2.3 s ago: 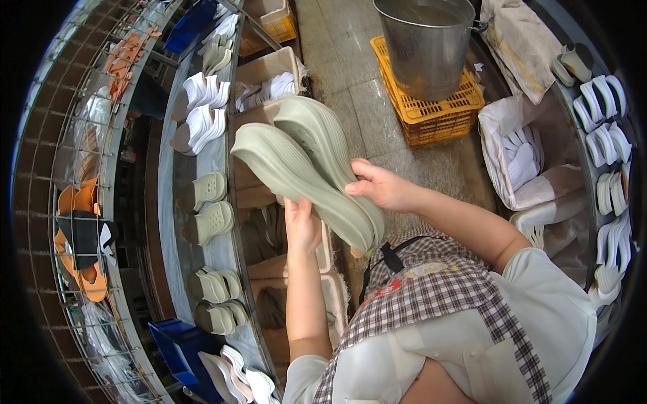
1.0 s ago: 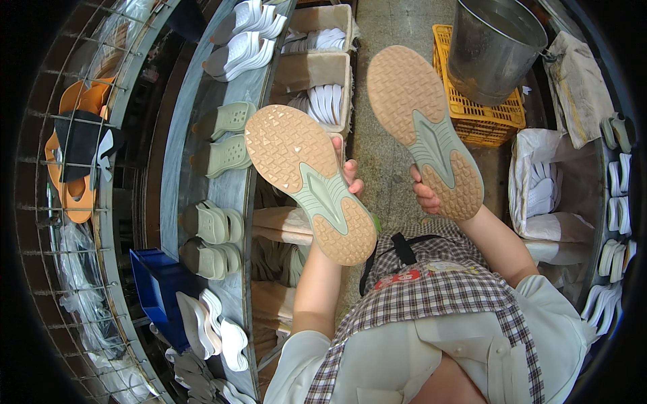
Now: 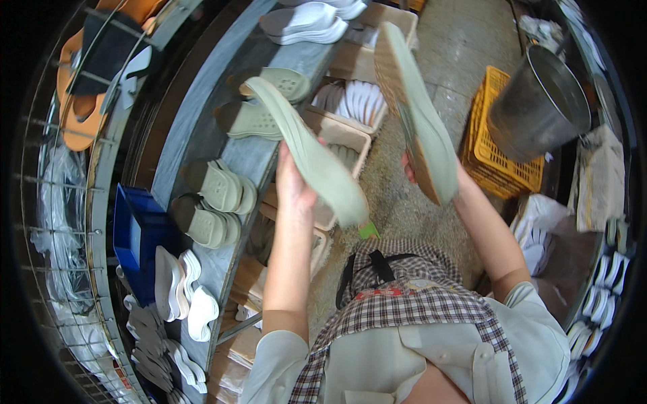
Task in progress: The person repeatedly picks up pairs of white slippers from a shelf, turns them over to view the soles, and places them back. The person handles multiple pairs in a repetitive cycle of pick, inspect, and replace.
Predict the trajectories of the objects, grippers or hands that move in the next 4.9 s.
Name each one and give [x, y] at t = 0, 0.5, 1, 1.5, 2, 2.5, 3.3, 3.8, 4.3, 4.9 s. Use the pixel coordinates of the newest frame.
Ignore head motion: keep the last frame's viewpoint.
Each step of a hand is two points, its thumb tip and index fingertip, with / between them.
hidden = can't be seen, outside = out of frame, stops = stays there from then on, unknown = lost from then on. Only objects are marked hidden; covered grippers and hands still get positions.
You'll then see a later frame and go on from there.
green sole with tan tread: [308, 154] [260, 118] [256, 130] [256, 130] [256, 130] [256, 130] hidden hidden hidden hidden
green sole with tan tread: [417, 116] [262, 74] [266, 95] [266, 95] [266, 95] [266, 95] hidden hidden hidden hidden
stack of four white soles: hidden hidden hidden [141, 306] [141, 306] [141, 306] [144, 305] [144, 297] [149, 333] outside
left hand: [303, 142]/[301, 129] [252, 123]/[239, 120] [354, 304]/[339, 292] [378, 357]/[380, 356] [345, 393]/[346, 396] [323, 392]/[325, 392] [309, 395]/[309, 393] [309, 389]/[309, 387] [292, 392]/[290, 390] outside
right hand: [419, 137]/[404, 148] [287, 58]/[286, 60] [412, 209]/[401, 193] [403, 284]/[407, 276] [260, 364]/[256, 360] [152, 295]/[164, 286] [150, 276]/[152, 268] [156, 276]/[157, 262] [150, 295]/[152, 296] outside/[219, 395]

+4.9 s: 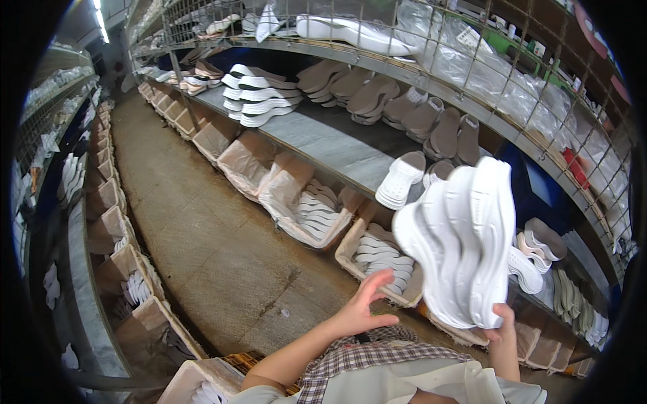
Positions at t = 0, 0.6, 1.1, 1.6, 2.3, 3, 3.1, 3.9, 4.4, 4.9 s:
stack of four white soles: [460, 242] [267, 244] [301, 280] [315, 297] [310, 289] [304, 285] [303, 285] [304, 287] [305, 282] [301, 281]
left hand: [395, 320]/[390, 270] [283, 277]/[250, 251] [275, 283]/[288, 272] [290, 297]/[304, 293] [290, 300]/[294, 285] [276, 305]/[289, 286] [275, 302]/[287, 282] [280, 293]/[288, 272] [278, 295]/[283, 273] [276, 295]/[282, 273]
right hand: [498, 309]/[478, 288] [341, 304]/[354, 234] [332, 248]/[317, 263] [342, 272]/[328, 288] [347, 274]/[329, 273] [364, 311]/[350, 266] [363, 315]/[352, 266] [366, 323]/[357, 273] [356, 302]/[346, 260] [354, 295]/[347, 255]

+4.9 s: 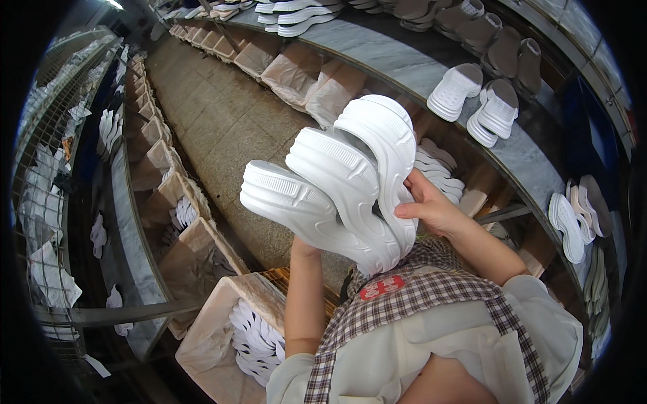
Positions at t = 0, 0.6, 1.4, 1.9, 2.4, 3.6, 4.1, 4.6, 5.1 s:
stack of four white soles: [334, 187] [340, 189] [354, 209] [347, 201] [346, 200] [302, 221] [390, 143] [389, 149] [364, 188]
left hand: [309, 203]/[319, 180] [303, 199]/[315, 179] [320, 222]/[338, 206] [315, 214]/[333, 202] [318, 214]/[331, 195] [323, 217]/[334, 191] [288, 218]/[298, 186] [269, 226]/[284, 183] [293, 214]/[316, 187]
right hand: [392, 209]/[390, 163] [393, 214]/[390, 146] [397, 171]/[382, 147] [412, 191]/[388, 165] [416, 207]/[387, 168] [354, 224]/[318, 195] [433, 120]/[392, 121] [443, 150]/[400, 145] [411, 192]/[373, 177]

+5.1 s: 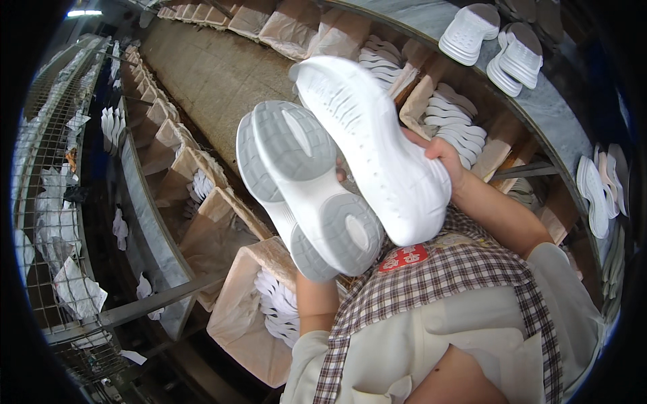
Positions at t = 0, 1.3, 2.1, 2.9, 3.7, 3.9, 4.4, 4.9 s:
stack of four white soles: [372, 146] [381, 159] [407, 140] [422, 181] [441, 187] [440, 183] [499, 105] [500, 109]
single white sole: [522, 53] [522, 53] [522, 53] [522, 53] [427, 142] [427, 164] [476, 105] [469, 109]
left hand: [293, 185]/[318, 149] [284, 169]/[319, 144] [273, 169]/[310, 135] [452, 116]/[417, 70] [414, 218]/[410, 189] [428, 218]/[421, 193] [488, 131]/[474, 115] [492, 135]/[485, 126]
right hand: [427, 149]/[383, 131] [421, 147]/[388, 138] [444, 146]/[401, 146] [443, 159]/[434, 156] [448, 166]/[434, 160] [452, 161]/[435, 164] [500, 99]/[504, 90] [491, 103]/[497, 87]

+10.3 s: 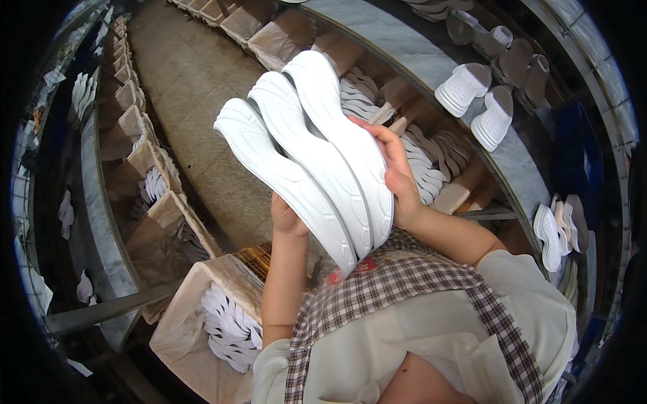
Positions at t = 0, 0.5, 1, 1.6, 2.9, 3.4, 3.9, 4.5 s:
stack of three white soles: [311, 162] [308, 159] [312, 151] [316, 149] [324, 168] [303, 170] [281, 196] [359, 111]
left hand: [284, 177]/[303, 152] [288, 174]/[309, 147] [300, 179]/[306, 152] [279, 172]/[288, 150] [285, 176]/[292, 156] [291, 170]/[302, 158] [309, 184]/[327, 176] [258, 201]/[279, 166]
right hand: [390, 168]/[361, 126] [395, 163]/[363, 125] [372, 185]/[354, 136] [365, 201]/[357, 140] [389, 156]/[363, 156] [373, 193]/[351, 165] [364, 189]/[312, 186] [417, 113]/[361, 106]

